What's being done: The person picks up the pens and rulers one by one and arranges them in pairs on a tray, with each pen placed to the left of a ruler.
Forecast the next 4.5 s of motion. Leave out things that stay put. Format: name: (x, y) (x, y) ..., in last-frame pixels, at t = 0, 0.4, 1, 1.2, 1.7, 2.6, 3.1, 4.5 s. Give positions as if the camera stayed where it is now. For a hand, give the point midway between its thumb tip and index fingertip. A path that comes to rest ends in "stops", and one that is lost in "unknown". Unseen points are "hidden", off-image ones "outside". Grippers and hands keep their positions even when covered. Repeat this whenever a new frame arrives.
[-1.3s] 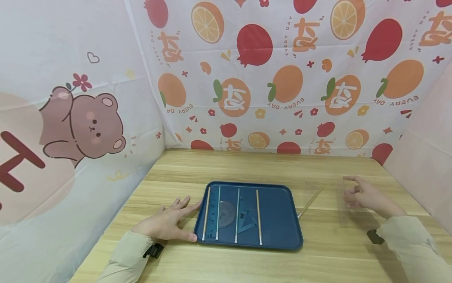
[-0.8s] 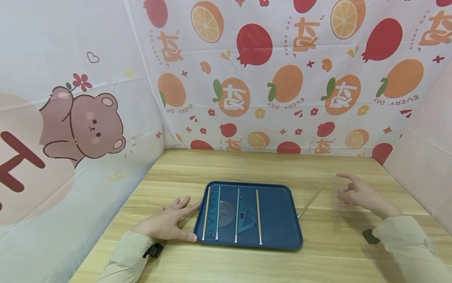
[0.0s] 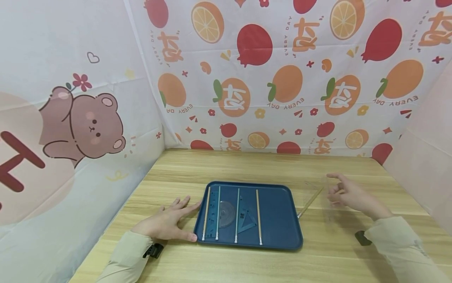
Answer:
clear straight ruler: (328, 201) (323, 204) (316, 206) (313, 207) (306, 208) (289, 211) (280, 213) (268, 216)
right hand: (316, 188) (312, 189) (304, 192) (301, 192) (293, 194) (275, 195) (267, 198) (256, 201)

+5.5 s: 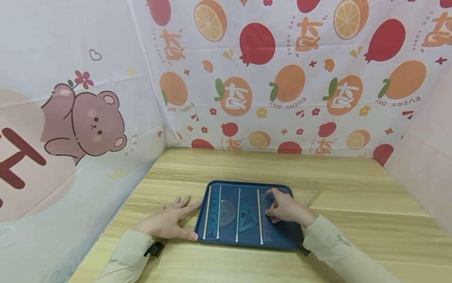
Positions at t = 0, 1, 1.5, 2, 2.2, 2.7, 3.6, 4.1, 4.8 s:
right hand: (254, 204) (259, 201) (266, 198) (274, 194) (277, 194) (284, 191) (297, 188) (303, 186) (304, 192)

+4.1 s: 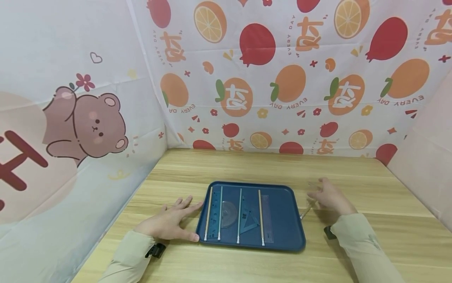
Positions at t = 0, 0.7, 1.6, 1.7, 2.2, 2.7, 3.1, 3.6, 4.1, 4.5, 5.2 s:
yellow pencil with white end: (311, 204) (314, 203) (321, 203) (322, 203) (326, 203) (326, 200) (323, 197) (314, 194) (306, 194) (301, 197) (292, 203)
right hand: (304, 187) (305, 193) (313, 194) (313, 194) (314, 192) (313, 187) (311, 184) (302, 181) (294, 181) (287, 184) (279, 190)

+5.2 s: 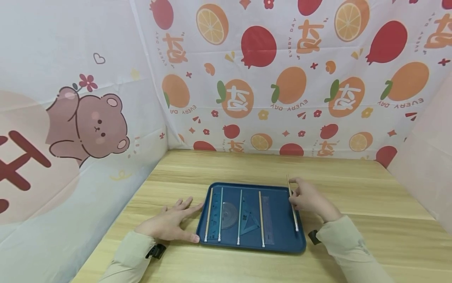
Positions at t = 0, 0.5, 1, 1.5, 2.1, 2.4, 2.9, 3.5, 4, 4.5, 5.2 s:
yellow pencil with white end: (292, 204) (287, 209) (282, 214) (278, 218) (275, 219) stops
right hand: (279, 191) (272, 196) (267, 202) (263, 207) (261, 209) (260, 209) (259, 209) (260, 206) (270, 198) (285, 186) (298, 181)

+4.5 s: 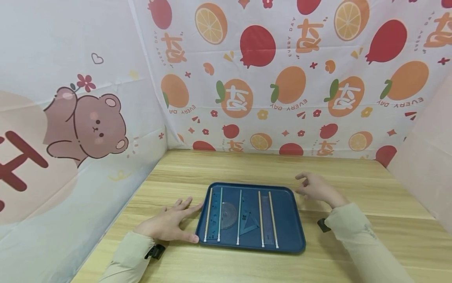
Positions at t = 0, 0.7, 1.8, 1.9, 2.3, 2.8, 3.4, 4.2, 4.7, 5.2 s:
right hand: (285, 186) (298, 181) (304, 188) (304, 189) (304, 189) (304, 191) (303, 192) (305, 195) stops

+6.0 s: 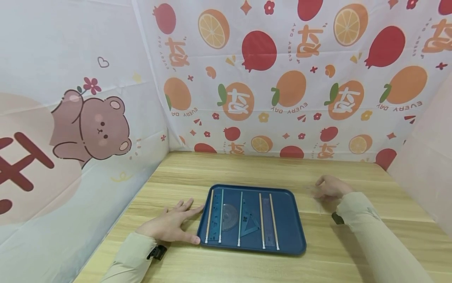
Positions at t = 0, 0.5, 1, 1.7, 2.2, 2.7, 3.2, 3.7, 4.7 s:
clear triangular set square: (316, 196) (318, 195) (317, 195) (313, 195) (309, 198) (304, 204) (297, 208) (292, 210) (285, 214)
right hand: (305, 192) (307, 189) (307, 188) (305, 188) (301, 191) (297, 195) (288, 200) (283, 203) (277, 208)

